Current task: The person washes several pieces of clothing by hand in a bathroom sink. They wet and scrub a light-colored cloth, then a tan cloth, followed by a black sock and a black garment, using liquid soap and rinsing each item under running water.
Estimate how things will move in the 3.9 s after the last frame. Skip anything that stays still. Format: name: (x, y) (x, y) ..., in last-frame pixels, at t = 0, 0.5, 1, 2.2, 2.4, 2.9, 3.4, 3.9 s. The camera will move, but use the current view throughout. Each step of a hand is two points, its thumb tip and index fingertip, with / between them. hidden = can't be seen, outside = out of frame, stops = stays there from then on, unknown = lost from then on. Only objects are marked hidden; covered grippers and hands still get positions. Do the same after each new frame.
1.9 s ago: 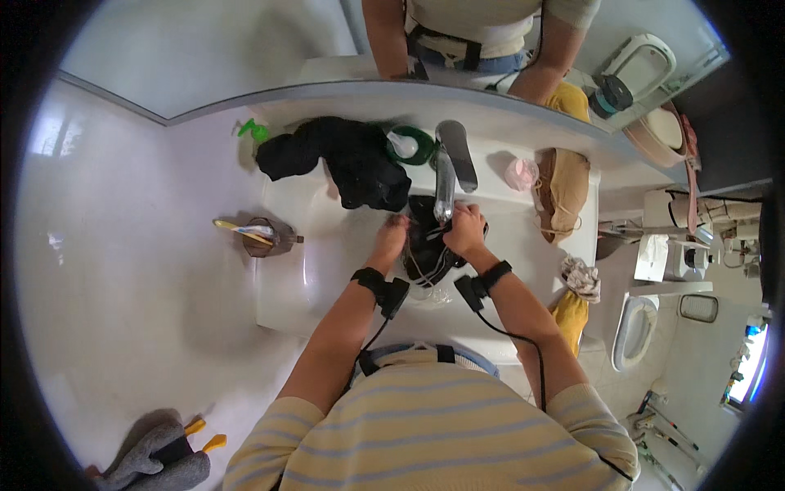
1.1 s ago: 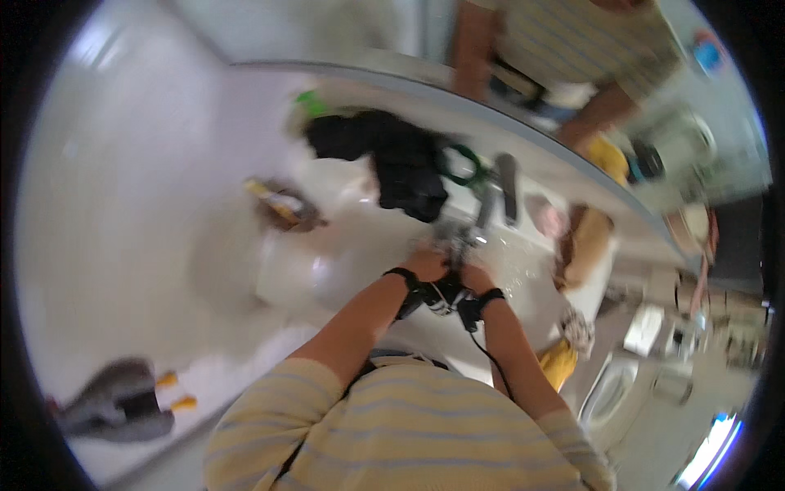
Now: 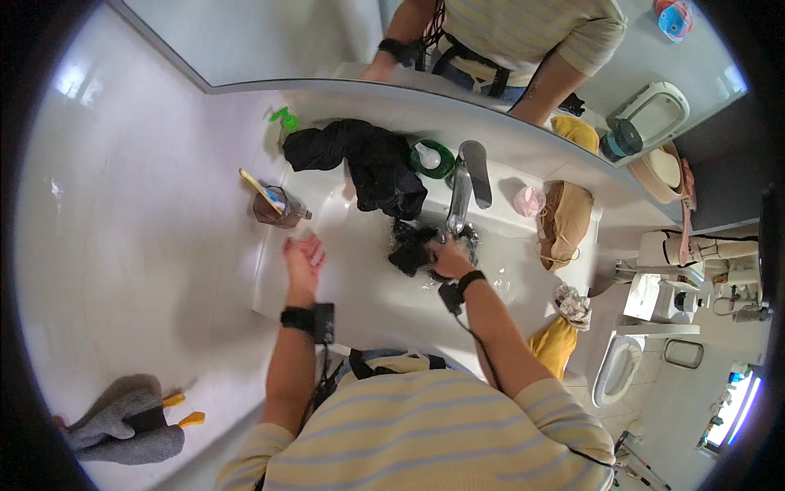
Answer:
black shorts with white stripes and drawstring: (426, 248) (432, 258) (429, 261) (436, 249) (432, 248) (444, 259) stops
left hand: (301, 240)/(303, 232) (435, 253)/(423, 225) (424, 266)/(428, 247) (424, 260)/(428, 255) (417, 232)/(417, 232) (426, 281)/(425, 251) (427, 231)/(434, 236) (424, 268)/(413, 237)
right hand: (432, 268)/(429, 248) (449, 283)/(463, 252) (444, 264)/(451, 243) (441, 250)/(452, 231) (437, 253)/(437, 249) (436, 277)/(453, 244) (445, 243)/(451, 229) (443, 271)/(465, 252)

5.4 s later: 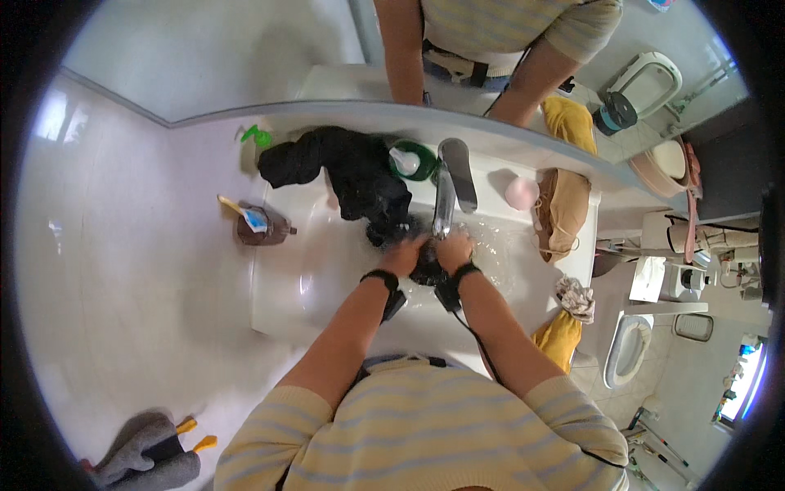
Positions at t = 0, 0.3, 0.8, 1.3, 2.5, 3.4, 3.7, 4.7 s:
black shorts with white stripes and drawstring: (423, 255) (413, 252) (419, 255) (431, 256) (435, 260) (409, 267) (416, 265) (449, 255)
left hand: (412, 251)/(422, 235) (396, 239)/(404, 233) (409, 274)/(421, 247) (398, 258)/(395, 229) (380, 280)/(384, 257) (325, 287)/(324, 271) (368, 289)/(370, 263) (454, 301)/(455, 252)
right hand: (439, 245)/(442, 238) (432, 253)/(436, 249) (432, 268)/(434, 245) (465, 253)/(465, 236) (467, 292)/(455, 270) (459, 294)/(463, 282) (447, 293)/(439, 283) (474, 298)/(471, 253)

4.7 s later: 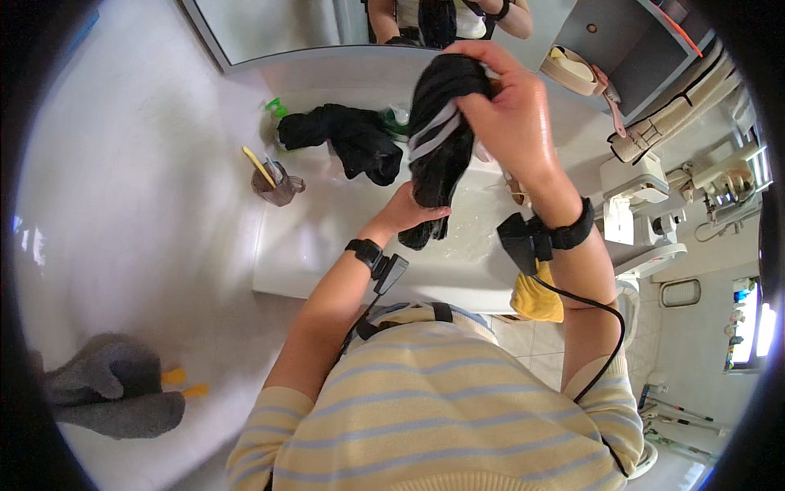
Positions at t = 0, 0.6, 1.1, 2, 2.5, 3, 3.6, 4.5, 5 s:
black shorts with white stripes and drawstring: (440, 137) (455, 212) (435, 206) (425, 212) (404, 211) (425, 203) (387, 182) (369, 186) (377, 187)
left hand: (448, 215)/(441, 181) (432, 212)/(427, 184) (441, 226)/(430, 174) (436, 215)/(433, 207) (418, 221)/(421, 209) (420, 194)/(431, 181) (418, 187)/(407, 173) (392, 178)/(386, 167) (395, 192)/(391, 180)
right hand: (461, 94)/(452, 57) (502, 235)/(510, 212) (439, 199)/(437, 167) (452, 201)/(421, 197) (442, 226)/(441, 214) (428, 210)/(424, 216) (400, 218)/(431, 165) (410, 242)/(411, 225) (455, 182)/(453, 183)

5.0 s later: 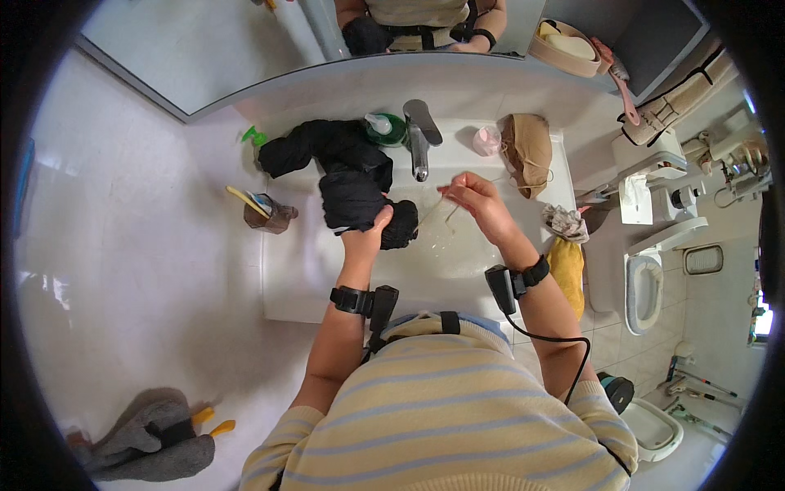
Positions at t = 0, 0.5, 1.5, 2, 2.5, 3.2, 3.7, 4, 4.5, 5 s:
black shorts with white stripes and drawstring: (367, 209) (375, 219) (391, 211) (382, 208) (365, 206) (371, 199) (390, 217) (400, 229) (398, 233) (348, 240)
left hand: (388, 210)/(382, 197) (400, 214)/(381, 184) (416, 211)/(401, 180) (395, 200)/(385, 184) (379, 199)/(377, 189) (356, 186)/(366, 181) (407, 218)/(407, 209) (414, 232)/(415, 220) (412, 237)/(414, 226) (359, 242)/(349, 231)
right hand: (450, 193)/(448, 193) (408, 187)/(420, 190) (401, 191)/(380, 163) (399, 216)/(398, 163) (398, 228)/(403, 184) (444, 218)/(418, 201) (410, 209)/(404, 201) (411, 204)/(389, 208) (409, 219)/(389, 219) (430, 237)/(427, 228)

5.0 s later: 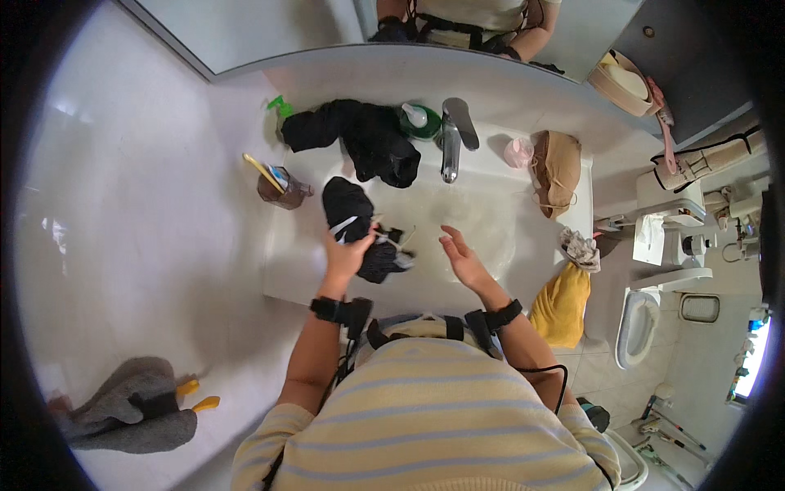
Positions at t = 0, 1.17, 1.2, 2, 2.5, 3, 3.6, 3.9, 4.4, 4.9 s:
black shorts with white stripes and drawstring: (362, 230) (284, 261) stops
plain black garment: (361, 137) (361, 137) (361, 137) (361, 137) (361, 137) (361, 140) (398, 205) (406, 210) (432, 212) (446, 220)
dark green soap pump bottle: (418, 120) (418, 120) (418, 120) (418, 120) (418, 120) (417, 121) (416, 122) (402, 126) (412, 135) (412, 132)
left hand: (373, 234)/(364, 220) (304, 261)/(276, 231) (303, 260)/(275, 231) (297, 257)/(272, 226) (327, 164)/(338, 170) (317, 127)/(312, 138) (400, 218)/(377, 194) (428, 233)/(411, 199) (463, 261)/(448, 223) (434, 239)/(430, 197)
right hand: (445, 240)/(443, 229) (440, 240)/(440, 225) (440, 239)/(440, 224) (386, 211)/(379, 190) (400, 162)/(398, 138) (410, 107)/(410, 91) (406, 98)/(405, 84) (401, 120)/(400, 102) (412, 121)/(404, 98) (447, 257)/(468, 219)

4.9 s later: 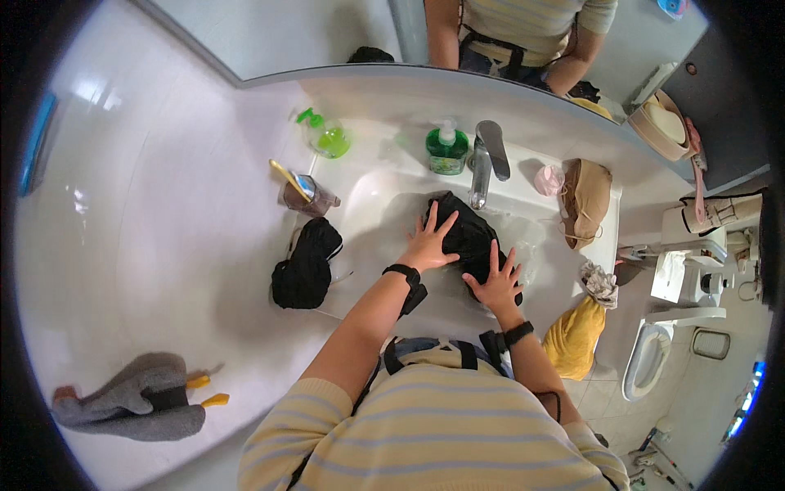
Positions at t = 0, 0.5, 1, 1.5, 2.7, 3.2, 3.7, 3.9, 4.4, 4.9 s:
left hand: (457, 258)/(457, 216) (441, 245)/(457, 232) (443, 239)/(442, 210) (447, 278)/(457, 255) (456, 273)/(452, 253) (444, 236)/(446, 237) (457, 264)/(449, 235) (446, 256)/(448, 238) (394, 152)/(386, 137) (433, 242)/(441, 216)
right hand: (468, 278)/(493, 242) (491, 254)/(487, 229) (478, 282)/(470, 260) (461, 275)/(470, 232) (474, 266)/(483, 236) (482, 235)/(482, 220) (473, 271)/(494, 236) (473, 271)/(481, 239) stops

